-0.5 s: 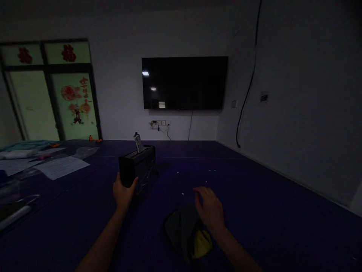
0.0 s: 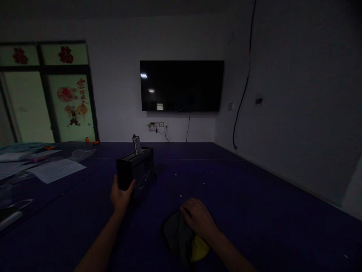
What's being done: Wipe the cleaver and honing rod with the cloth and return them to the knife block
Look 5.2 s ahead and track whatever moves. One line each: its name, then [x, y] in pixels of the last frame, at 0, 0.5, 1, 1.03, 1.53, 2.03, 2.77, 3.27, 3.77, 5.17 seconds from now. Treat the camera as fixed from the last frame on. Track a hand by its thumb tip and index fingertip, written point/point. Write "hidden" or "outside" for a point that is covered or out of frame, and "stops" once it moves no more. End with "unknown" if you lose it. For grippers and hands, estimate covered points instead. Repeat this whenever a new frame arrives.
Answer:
black knife block: [136, 172] [142, 172] [152, 172] [153, 172] [157, 173] [157, 174] [174, 174] [215, 178] [227, 176] hidden
cleaver with silver handle: [137, 145] [143, 145] [154, 146] [154, 146] [160, 147] [160, 147] [167, 144] [209, 137] [220, 138] hidden
left hand: [133, 180]/[115, 175] [137, 182]/[119, 174] [144, 184]/[130, 174] unknown
right hand: [182, 208]/[181, 213] [182, 209]/[181, 214] [184, 206]/[183, 210] [184, 206]/[183, 210] [186, 203]/[182, 203] [173, 167]/[172, 161] [193, 163]/[191, 155] [241, 178]/[244, 164] [241, 184]/[271, 168] unknown

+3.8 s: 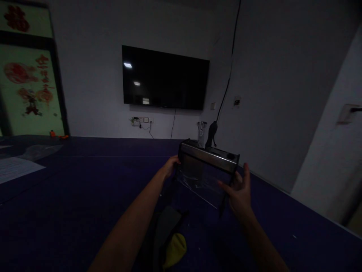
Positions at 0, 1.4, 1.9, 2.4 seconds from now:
black knife block: [206, 174] hidden [220, 178] [221, 179]
cleaver with silver handle: [201, 134] hidden [215, 144] [217, 145]
left hand: [180, 164]/[184, 160] [141, 217]/[151, 213] [148, 212]/[149, 217] [139, 206]/[147, 199]

